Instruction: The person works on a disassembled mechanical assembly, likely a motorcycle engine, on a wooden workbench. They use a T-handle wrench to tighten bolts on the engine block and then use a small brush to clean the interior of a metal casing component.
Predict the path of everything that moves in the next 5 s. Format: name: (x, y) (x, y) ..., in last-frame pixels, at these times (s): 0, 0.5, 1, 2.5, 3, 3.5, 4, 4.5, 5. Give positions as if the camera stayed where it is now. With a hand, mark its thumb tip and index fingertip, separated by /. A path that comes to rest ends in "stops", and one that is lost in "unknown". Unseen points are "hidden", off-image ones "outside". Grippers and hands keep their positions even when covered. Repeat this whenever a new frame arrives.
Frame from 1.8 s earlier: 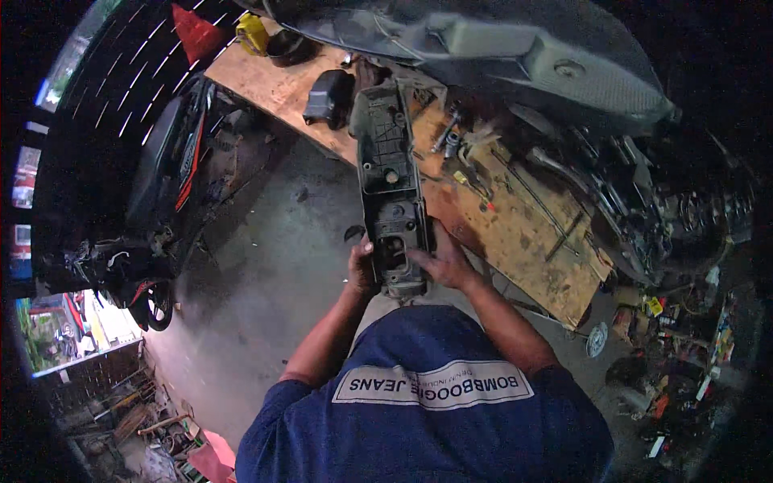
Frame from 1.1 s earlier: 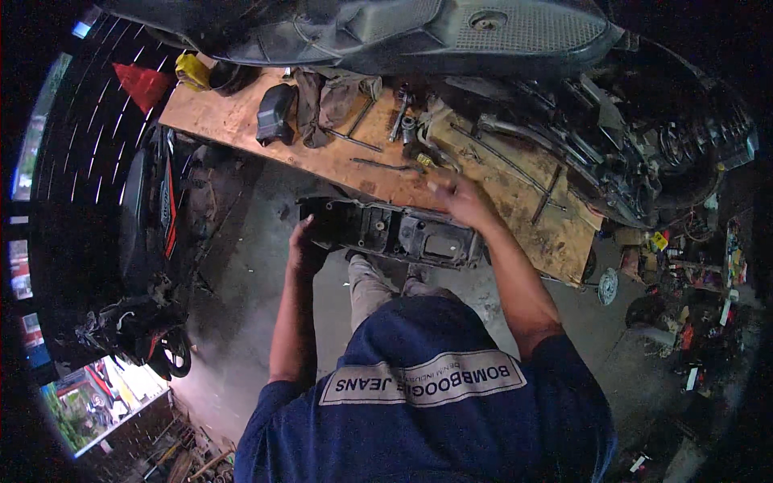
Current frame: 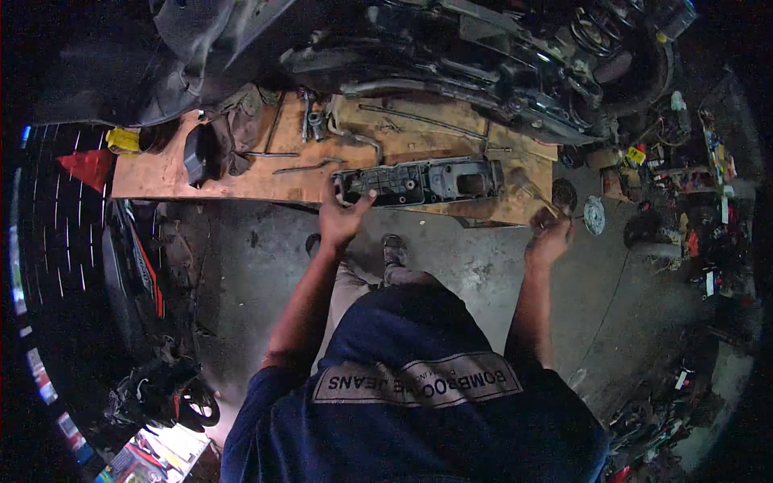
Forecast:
long grey metal casing: (417, 182) (417, 182) (413, 186) (438, 179) (435, 176) (423, 175) (425, 179) (430, 180) (435, 181)
small brush with red-tipped handle: (537, 197) (386, 184) (372, 185) (413, 186) (393, 210) (516, 182) (558, 177) (537, 188) (525, 177)
left hand: (371, 194)/(340, 171) (375, 205)/(331, 164) (375, 216)/(332, 175) (365, 216)/(356, 189) (360, 217)/(359, 192) (351, 214)/(346, 186) (357, 221)/(344, 181) (377, 213)/(365, 162) (415, 213)/(405, 162)
right hand: (560, 211)/(556, 207) (386, 180)/(394, 177) (381, 169)/(375, 180) (408, 185)/(401, 189) (404, 195)/(396, 199) (506, 183)/(504, 180) (549, 170)/(545, 172) (532, 179)/(531, 177) (519, 182)/(519, 179)

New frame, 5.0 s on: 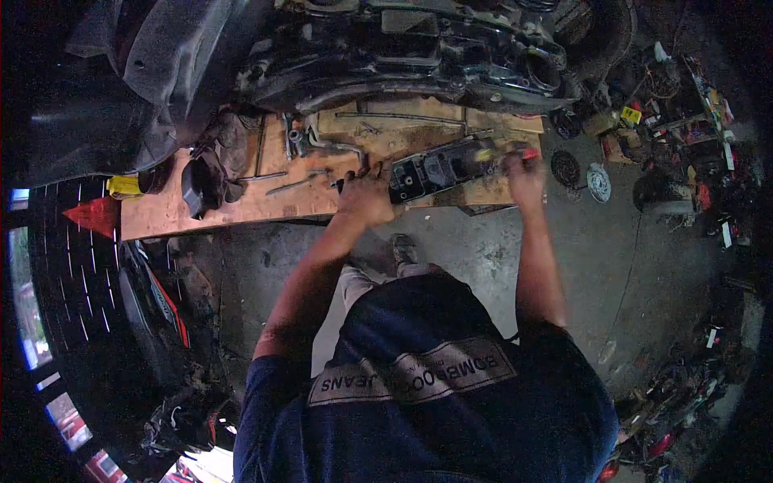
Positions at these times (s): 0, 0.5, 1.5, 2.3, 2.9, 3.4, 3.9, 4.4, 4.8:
long grey metal casing: (420, 175) (421, 182) (422, 181) (422, 182) (422, 179) (422, 174) (393, 176) (386, 167) (386, 165)
small brush with red-tipped handle: (505, 155) (469, 182) (514, 156) (531, 163) (531, 178) (566, 195) (546, 184) (485, 157) (476, 165)
left hand: (405, 211)/(387, 162) (398, 213)/(389, 170) (405, 217)/(390, 171) (398, 216)/(389, 169) (397, 216)/(388, 167) (407, 211)/(409, 193) (361, 182)/(367, 166) (386, 192)/(373, 144) (386, 184)/(368, 138)
right hand: (503, 161)/(504, 158) (477, 178)/(481, 176) (506, 152)/(509, 150) (530, 158)/(531, 158) (529, 173)/(532, 174) (585, 198)/(578, 195) (558, 186)/(556, 186) (484, 158)/(484, 148) (468, 165)/(470, 159)

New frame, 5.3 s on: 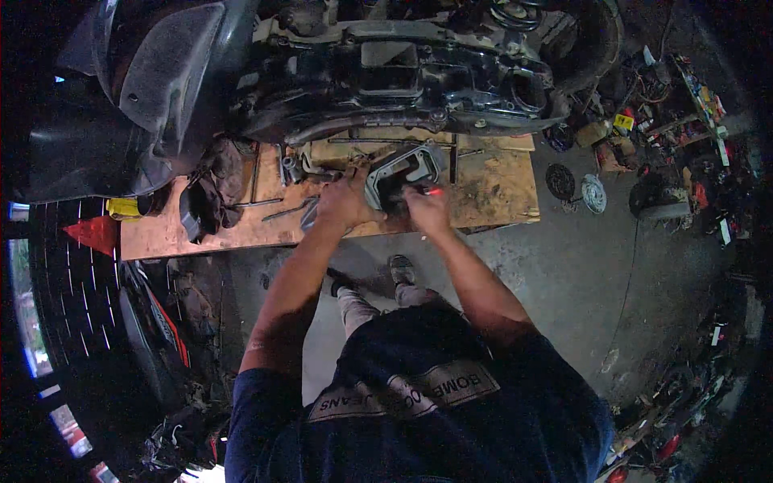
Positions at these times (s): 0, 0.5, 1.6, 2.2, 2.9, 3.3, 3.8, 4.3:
long grey metal casing: (377, 185) (374, 190) (376, 189) (375, 192) (371, 192) (335, 225) (344, 215) (286, 271)
small brush with red-tipped handle: (420, 193) (438, 179) (425, 200) (434, 187) (477, 179) (476, 172) (468, 168) (466, 182)
left hand: (381, 219)/(363, 163) (382, 220)/(365, 163) (381, 216)/(368, 164) (384, 219)/(367, 165) (375, 219)/(358, 172) (327, 238)/(327, 198) (346, 222)/(343, 191) (296, 311)/(255, 283)
right hand: (410, 185)/(415, 189) (423, 181)/(425, 183) (422, 199)/(432, 195) (427, 186)/(431, 178) (460, 174)/(464, 164) (460, 202)/(474, 174) (454, 200)/(465, 179) (351, 214)/(345, 194)

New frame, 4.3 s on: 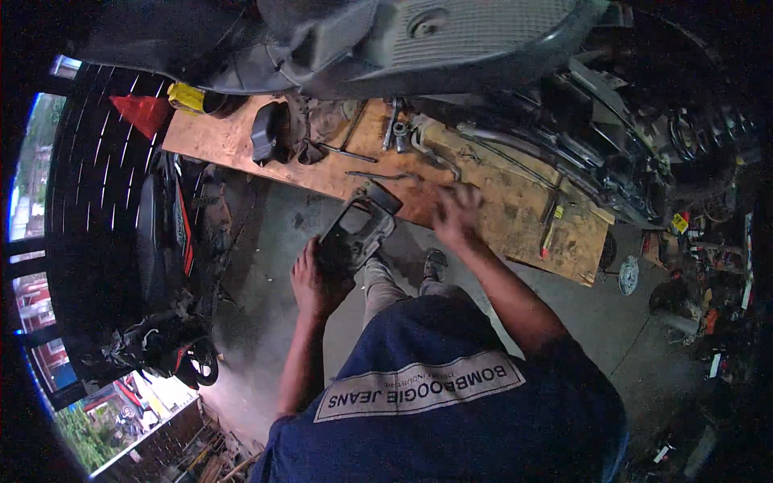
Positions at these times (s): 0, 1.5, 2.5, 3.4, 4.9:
long grey metal casing: (354, 235) (431, 194) stops
thin dark metal scraper tool: (380, 175) (522, 219) (490, 198) (466, 201) (468, 190)
left hand: (347, 277)/(317, 235) (434, 224)/(437, 167) (448, 218)/(439, 164) (447, 212)/(440, 161) (441, 210)/(436, 160)
right hand: (439, 206)/(442, 185) (515, 209)/(527, 199) (486, 223)/(489, 208) (473, 208)/(468, 198) (477, 203)/(467, 196)

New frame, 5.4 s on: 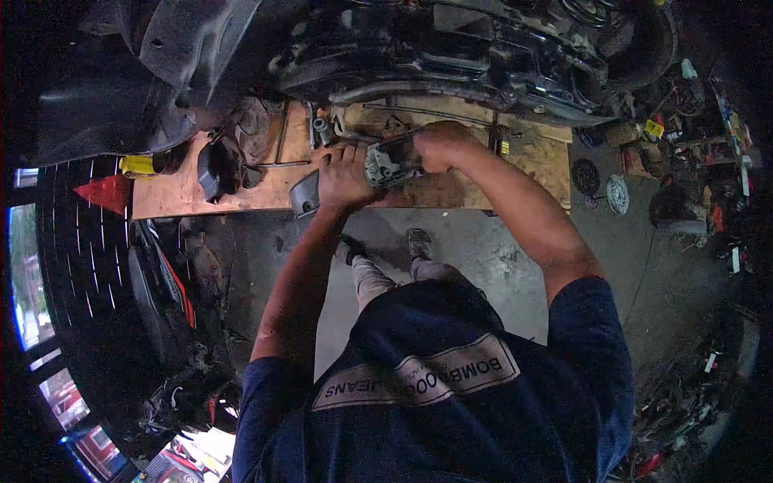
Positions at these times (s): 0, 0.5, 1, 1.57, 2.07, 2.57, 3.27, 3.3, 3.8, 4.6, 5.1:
long grey metal casing: (366, 170) (366, 170) (365, 173) (367, 171) (373, 169) (377, 179) stops
thin dark metal scraper tool: (403, 157) (404, 156) (405, 155) (387, 180) (385, 181) (370, 203) (385, 209) (388, 210) (388, 200) (398, 183) (417, 177)
left hand: (378, 188)/(360, 142) (380, 184)/(360, 142) (385, 194)/(362, 144) (390, 197)/(357, 140) (356, 201)/(348, 149) (343, 204)/(353, 159) (365, 214)/(356, 160) (365, 215)/(356, 160) (362, 217)/(353, 161) (369, 217)/(355, 162) (369, 214)/(354, 159)
right hand: (416, 165)/(413, 161) (412, 165)/(413, 163) (408, 168)/(396, 162) (393, 192)/(392, 189) (381, 187)/(386, 174) (366, 204)/(373, 193) (381, 215)/(383, 200) (383, 213)/(383, 199) (388, 214)/(391, 207) (397, 190)/(396, 182) (428, 190)/(431, 170)

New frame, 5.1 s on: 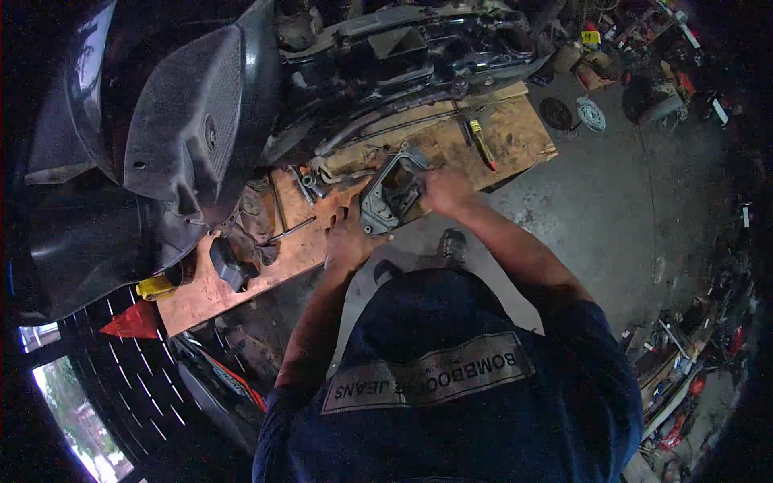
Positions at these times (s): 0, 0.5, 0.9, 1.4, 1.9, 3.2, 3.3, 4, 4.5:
long grey metal casing: (379, 203) (378, 202) (378, 200) (376, 192) (365, 202) stops
small brush with red-tipped handle: (481, 141) (481, 141) (481, 141) (481, 141) (479, 138) (392, 174) (394, 178) (395, 180) (412, 168)
thin dark metal scraper tool: (414, 186) (409, 173) (411, 172) (494, 124) (488, 133) stops
left hand: (388, 238)/(353, 195) (389, 236)/(356, 189) (391, 234)/(355, 192) (389, 223)/(348, 185) (361, 229)/(340, 182) (373, 221)/(345, 183) stops
right hand: (429, 193)/(423, 175) (423, 190)/(421, 177) (417, 189)/(420, 173) (489, 141)/(492, 115) (480, 162)/(507, 144) (381, 179)/(382, 172) (383, 187)/(384, 181) (384, 180)/(387, 174) (401, 173)/(405, 168)

